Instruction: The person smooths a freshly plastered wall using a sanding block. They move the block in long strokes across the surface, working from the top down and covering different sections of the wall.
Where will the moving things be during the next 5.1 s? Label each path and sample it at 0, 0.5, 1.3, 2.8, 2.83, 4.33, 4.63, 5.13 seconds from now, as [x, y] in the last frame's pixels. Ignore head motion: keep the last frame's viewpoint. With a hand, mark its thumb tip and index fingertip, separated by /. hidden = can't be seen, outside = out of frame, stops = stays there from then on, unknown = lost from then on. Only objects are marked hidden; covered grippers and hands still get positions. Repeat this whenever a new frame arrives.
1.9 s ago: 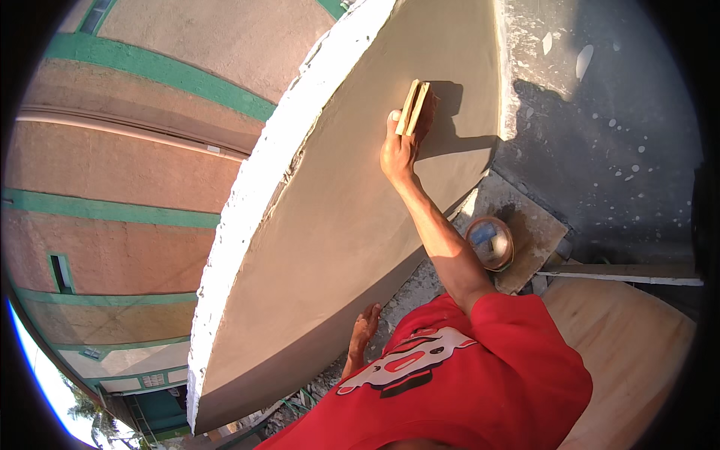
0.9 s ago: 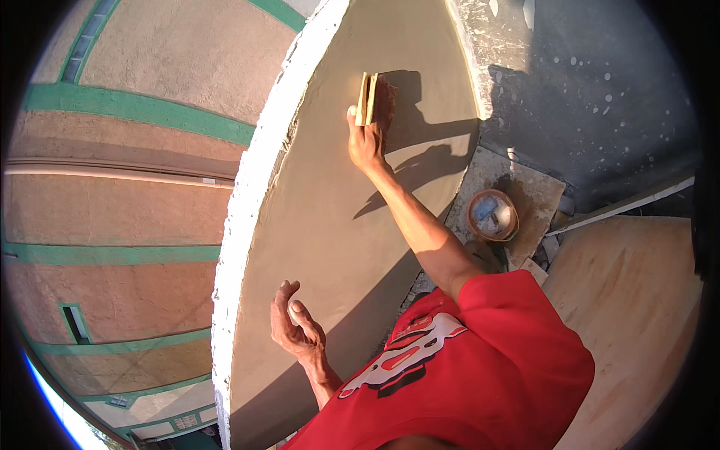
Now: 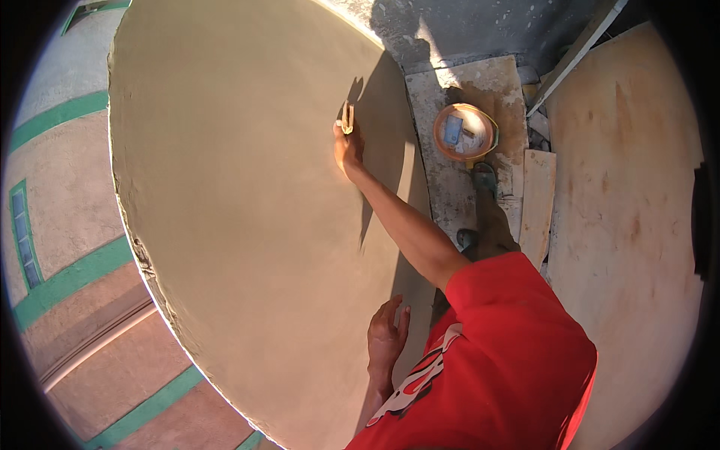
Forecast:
tan sanding block: [348, 117] [367, 100] [415, 147] [405, 137] [408, 133] [392, 122] [376, 90] [373, 93]
left hand: [406, 308]/[398, 297] [450, 297]/[442, 291] [469, 247]/[454, 238] [462, 226]/[450, 225] [463, 226]/[451, 224] [457, 232]/[446, 224] [454, 233]/[447, 233] [455, 228]/[446, 221]
right hand: [332, 128]/[340, 120] [356, 115]/[364, 111] [406, 142]/[411, 144] [399, 129]/[401, 128] [403, 128]/[404, 129] [385, 122]/[390, 114] [370, 95]/[375, 84] [368, 97]/[370, 85]

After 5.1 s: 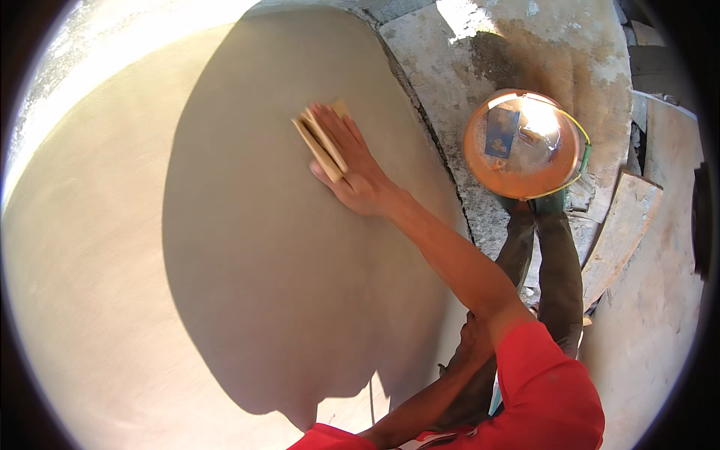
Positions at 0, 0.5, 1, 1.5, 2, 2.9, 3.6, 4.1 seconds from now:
tan sanding block: [323, 142] [326, 116] [352, 208] [363, 206] [349, 220] [299, 246] [54, 194] [67, 316]
right hand: [310, 168]/[310, 116] [316, 130]/[320, 85] [337, 226]/[341, 172] [345, 225]/[357, 171] [335, 238]/[341, 188] [288, 266]/[280, 213] [68, 233]/[44, 161] [87, 339]/[42, 299]

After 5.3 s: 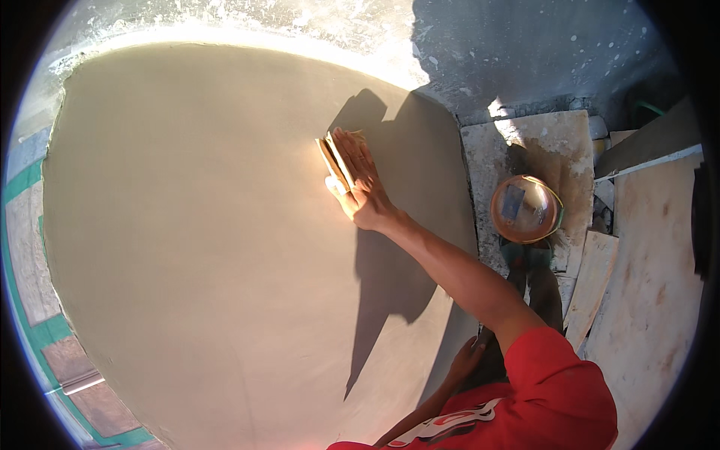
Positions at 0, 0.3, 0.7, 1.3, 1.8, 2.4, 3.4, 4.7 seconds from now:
tan sanding block: [340, 160] [283, 135] [259, 137] [355, 160] [285, 154] [334, 291] [402, 217] [462, 232]
left hand: [482, 345]/[475, 336] [480, 344]/[474, 335] [482, 346]/[476, 330] [473, 344]/[470, 334] [464, 345]/[462, 336] [457, 350]/[456, 339] [484, 377]/[478, 362] [494, 362]/[477, 350]
right hand: [327, 176]/[329, 140] [271, 163]/[274, 115] [250, 167]/[251, 116] [338, 176]/[353, 138] [273, 186]/[280, 132] [325, 299]/[324, 262] [387, 231]/[403, 204] [459, 236]/[465, 231]

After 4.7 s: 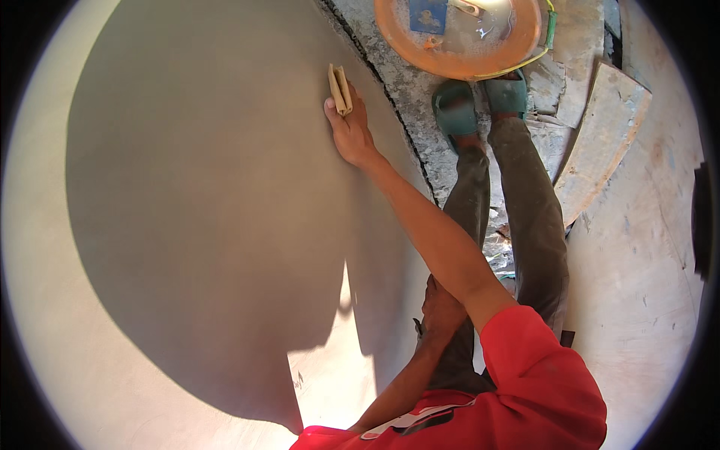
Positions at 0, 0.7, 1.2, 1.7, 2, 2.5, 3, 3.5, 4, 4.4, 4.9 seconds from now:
tan sanding block: [340, 90] [385, 77] [333, 28] [286, 49] [343, 34] [245, 32] [257, 210] [316, 292] [322, 249] [326, 261] [285, 202]
left hand: [472, 292]/[441, 271] [479, 290]/[449, 271] [479, 289]/[443, 270] [471, 290]/[438, 267] [473, 288]/[439, 266] [473, 285]/[444, 265] [465, 280]/[441, 264] [473, 273]/[437, 254] [491, 279]/[448, 257] [497, 311]/[463, 282] [458, 327]/[441, 306]
right hand: [332, 102]/[347, 83] [370, 78]/[384, 72] [321, 36]/[332, 30] [273, 63]/[288, 34] [327, 39]/[336, 33] [222, 58]/[249, 13] [243, 243]/[255, 168] [300, 310]/[308, 253] [302, 271]/[320, 221] [301, 287]/[322, 229] [269, 249]/[284, 192]

